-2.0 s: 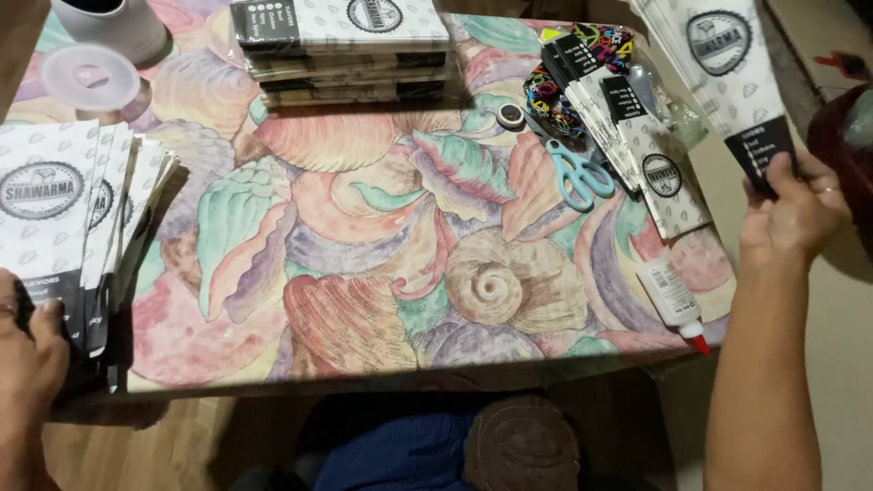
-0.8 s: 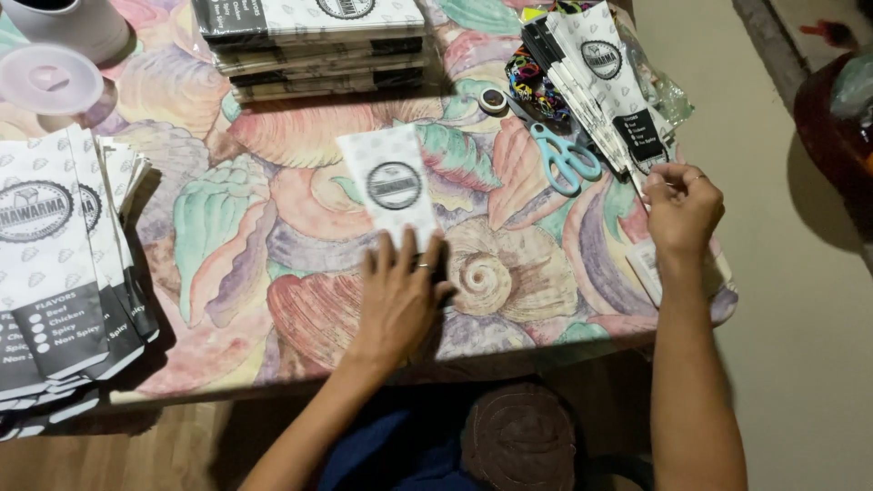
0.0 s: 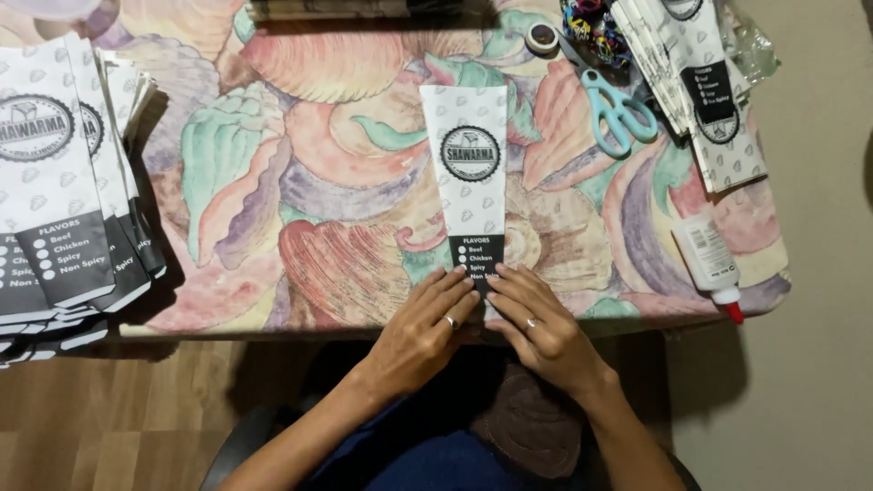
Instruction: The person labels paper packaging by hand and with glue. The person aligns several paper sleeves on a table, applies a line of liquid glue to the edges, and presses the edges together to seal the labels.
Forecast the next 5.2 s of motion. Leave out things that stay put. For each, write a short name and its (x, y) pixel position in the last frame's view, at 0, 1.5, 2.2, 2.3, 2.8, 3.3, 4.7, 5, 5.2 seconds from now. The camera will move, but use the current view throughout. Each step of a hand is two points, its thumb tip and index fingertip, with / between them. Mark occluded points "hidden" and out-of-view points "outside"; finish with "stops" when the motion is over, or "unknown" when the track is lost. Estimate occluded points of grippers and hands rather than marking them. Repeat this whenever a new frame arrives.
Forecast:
light blue scissors: (608, 101) (608, 101) (608, 101) (608, 101) (608, 101) (608, 101) hidden outside hidden
brown cloth: (529, 420) (529, 420) (529, 420) (529, 420) (550, 414) (543, 421) (549, 375) (546, 382) (546, 394)
white and black shawarma sleeve: (471, 194) (479, 202) (578, 205) (581, 203) (625, 209) (623, 206) hidden (596, 201) (596, 201)
left hand: (473, 318)/(481, 294) (468, 311)/(482, 280) (511, 360)/(529, 349) (520, 365)/(536, 356) (545, 436)/(556, 401) (530, 413)/(527, 418) (533, 388)/(526, 395) (552, 394)/(532, 394) (527, 404)/(533, 396)
right hand: (483, 321)/(484, 294) (526, 300)/(510, 287) (590, 302)/(595, 272) (591, 303)/(603, 274) (638, 306)/(657, 272) (649, 299)/(661, 275) unknown

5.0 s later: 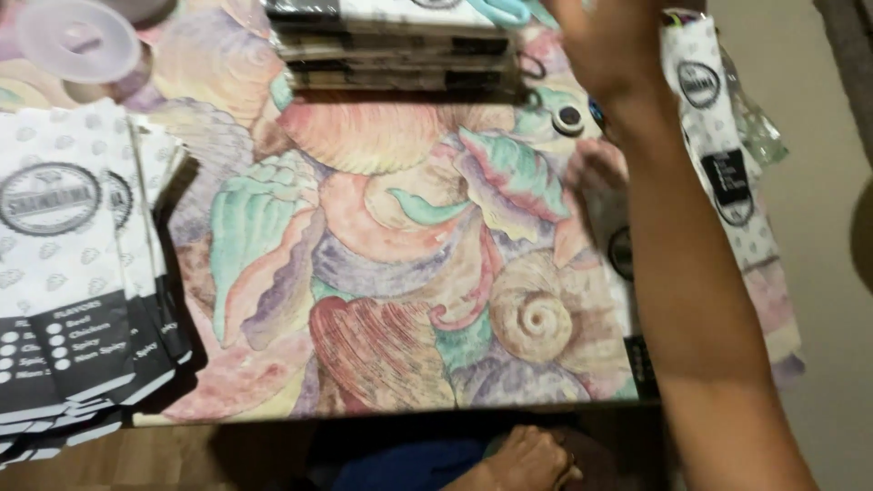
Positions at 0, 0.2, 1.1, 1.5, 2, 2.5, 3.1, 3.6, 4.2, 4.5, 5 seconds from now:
brown cloth: (573, 461) (572, 472) outside stops
white and black shawarma sleeve: (625, 280) (625, 280) (653, 289) (658, 292) (664, 295) stops
white and black shawarma sleeve: hidden hidden hidden hidden (479, 268) (526, 282) (573, 287) (580, 291) (580, 290) (581, 291) (604, 285)
white and black shawarma sleeve: hidden hidden hidden hidden (429, 257) (454, 268) (467, 276) stops
left hand: (580, 475)/(557, 471) (552, 482)/(556, 472) (528, 468)/(505, 449) (123, 336)/(114, 278) (504, 371)/(522, 327) (505, 350)/(496, 329) (500, 367)/(517, 360) (591, 413)/(587, 404) (569, 396)/(584, 395) (569, 398)/(586, 391) (607, 398)/(615, 375)

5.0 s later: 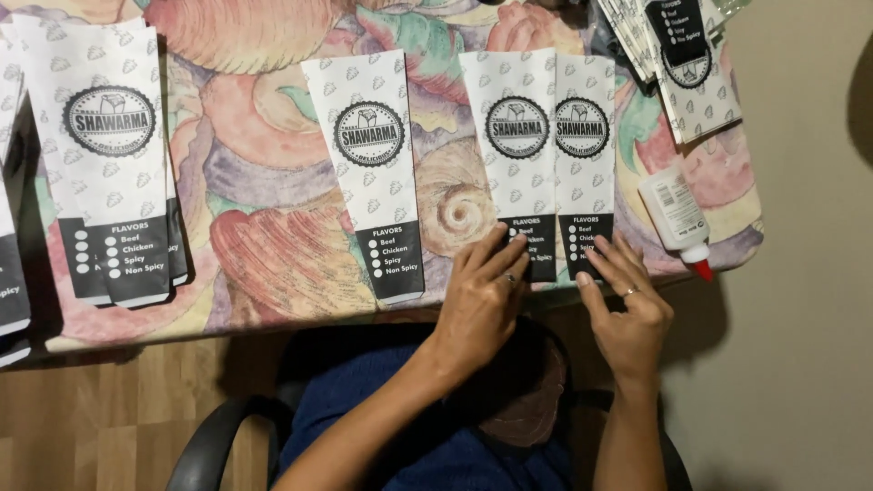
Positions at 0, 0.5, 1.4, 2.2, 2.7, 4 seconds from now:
white and black shawarma sleeve: (377, 175) (377, 175) (381, 178) (385, 177) (455, 172) (464, 172)
white and black shawarma sleeve: (120, 164) (120, 164) (120, 164) (120, 164) (120, 164) (369, 175)
left hand: (521, 282)/(528, 257) (516, 296)/(526, 276) (385, 302)/(382, 297) (381, 296)/(387, 280) (464, 289)/(475, 268) (388, 283)/(377, 248)
right hand: (581, 272)/(586, 250) (578, 273)/(591, 251) (399, 301)/(401, 295) (427, 290)/(414, 279) (529, 276)/(530, 251) (449, 299)/(444, 280)

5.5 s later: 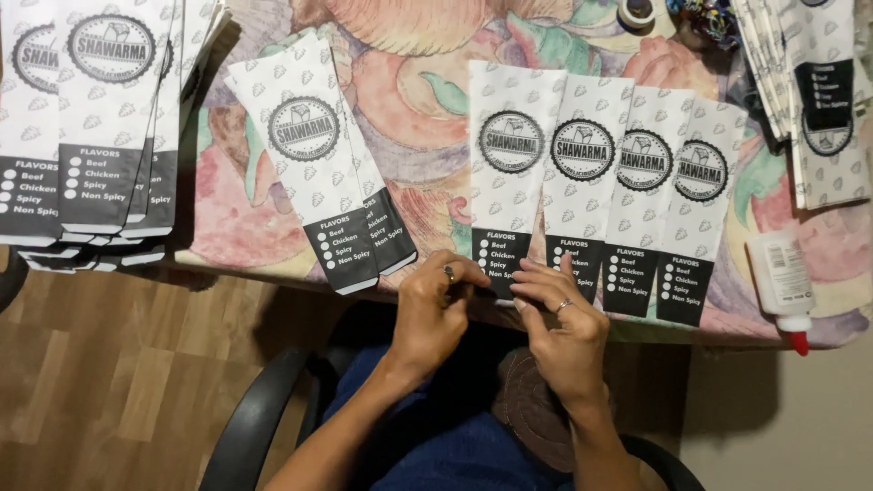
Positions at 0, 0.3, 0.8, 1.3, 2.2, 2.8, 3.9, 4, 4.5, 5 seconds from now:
white and black shawarma sleeve: (349, 157) (349, 157) (349, 157) (349, 157) (345, 174) (379, 188) (464, 169) stops
white and black shawarma sleeve: (316, 168) (316, 168) (316, 168) (316, 168) (279, 157) (258, 148) stops
left hand: (463, 289)/(489, 284) (467, 303)/(502, 275) (515, 291)/(518, 264) (489, 280)/(486, 257) (349, 216)/(332, 186) (411, 226)/(393, 202) (462, 297)/(458, 285) (461, 298)/(458, 283) (460, 285)/(457, 282) (420, 268)/(433, 267)
right hand: (520, 295)/(512, 291) (571, 302)/(570, 292) (568, 301)/(571, 286) (564, 300)/(569, 282) (406, 298)/(401, 262) (438, 301)/(434, 277) (488, 300)/(495, 278) (471, 306)/(479, 282) (471, 290)/(475, 283) (475, 285)/(474, 278)

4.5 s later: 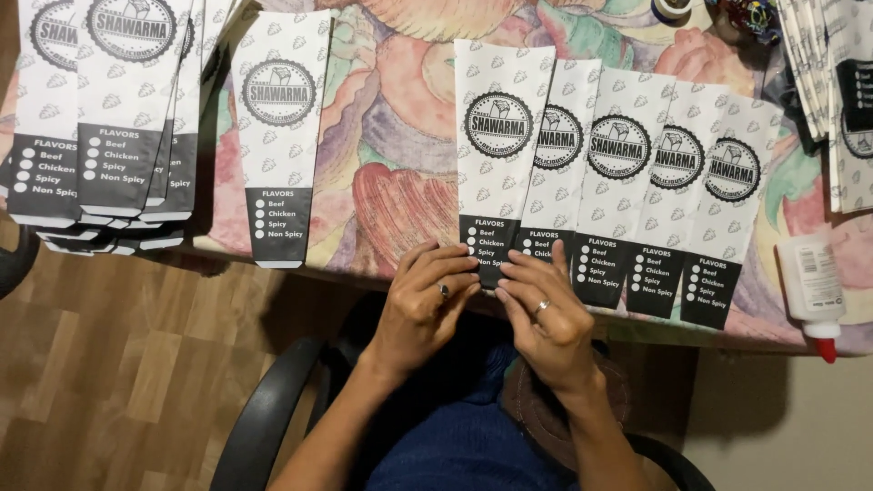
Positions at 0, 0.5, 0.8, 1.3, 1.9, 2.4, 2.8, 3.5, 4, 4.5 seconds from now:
white and black shawarma sleeve: (280, 135) (280, 135) (285, 138) (439, 152) stops
white and black shawarma sleeve: hidden hidden hidden hidden hidden hidden hidden (139, 79) (374, 142) (372, 147)
left hand: (482, 285)/(479, 282) (440, 266)/(455, 265) (353, 231)/(314, 201) (435, 262)/(439, 226) (413, 285)/(413, 273) (416, 266)/(414, 262) (277, 194)/(267, 187) (160, 153)/(155, 145) (379, 229)/(369, 196) (340, 195)/(335, 169)
right hand: (493, 290)/(497, 283) (497, 285)/(497, 278) (496, 287)/(493, 278) (502, 288)/(491, 273) (422, 290)/(428, 276) (433, 274)/(440, 270) (435, 278)/(436, 274) (433, 279)/(433, 272) (438, 279)/(426, 266) (442, 280)/(428, 271)

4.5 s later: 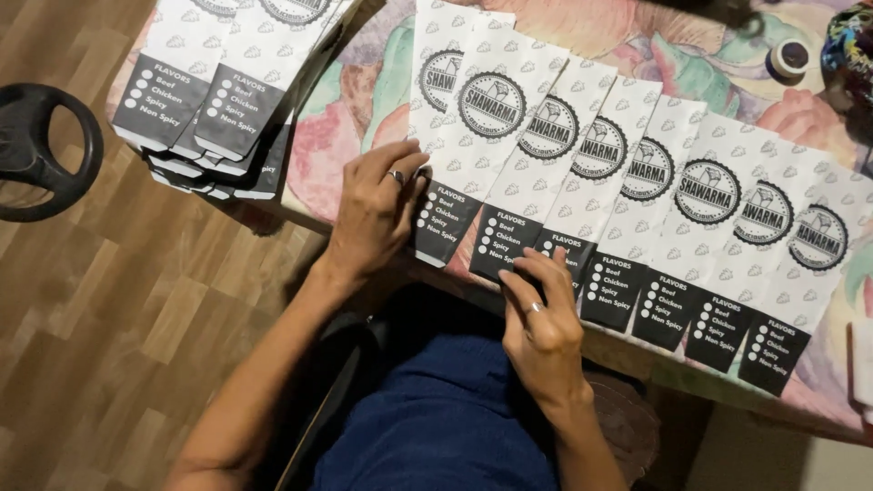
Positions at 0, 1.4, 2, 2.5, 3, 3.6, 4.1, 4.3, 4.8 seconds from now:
white and black shawarma sleeve: (434, 119) (415, 118) stops
left hand: (427, 183)/(428, 157) (436, 252)/(439, 226) (431, 258)/(434, 252) (425, 248)/(438, 242) (435, 252)/(456, 236) (387, 219)/(391, 204) (385, 239)/(388, 217) (374, 237)/(378, 219) (365, 229)/(371, 225)
right hand: (511, 285)/(502, 273) (461, 265)/(474, 237) (441, 268)/(447, 264) (454, 263)/(454, 259) (494, 274)/(502, 259) (435, 263)/(442, 248) (420, 253)/(429, 239) (390, 249)/(402, 234) (379, 241)/(390, 234)

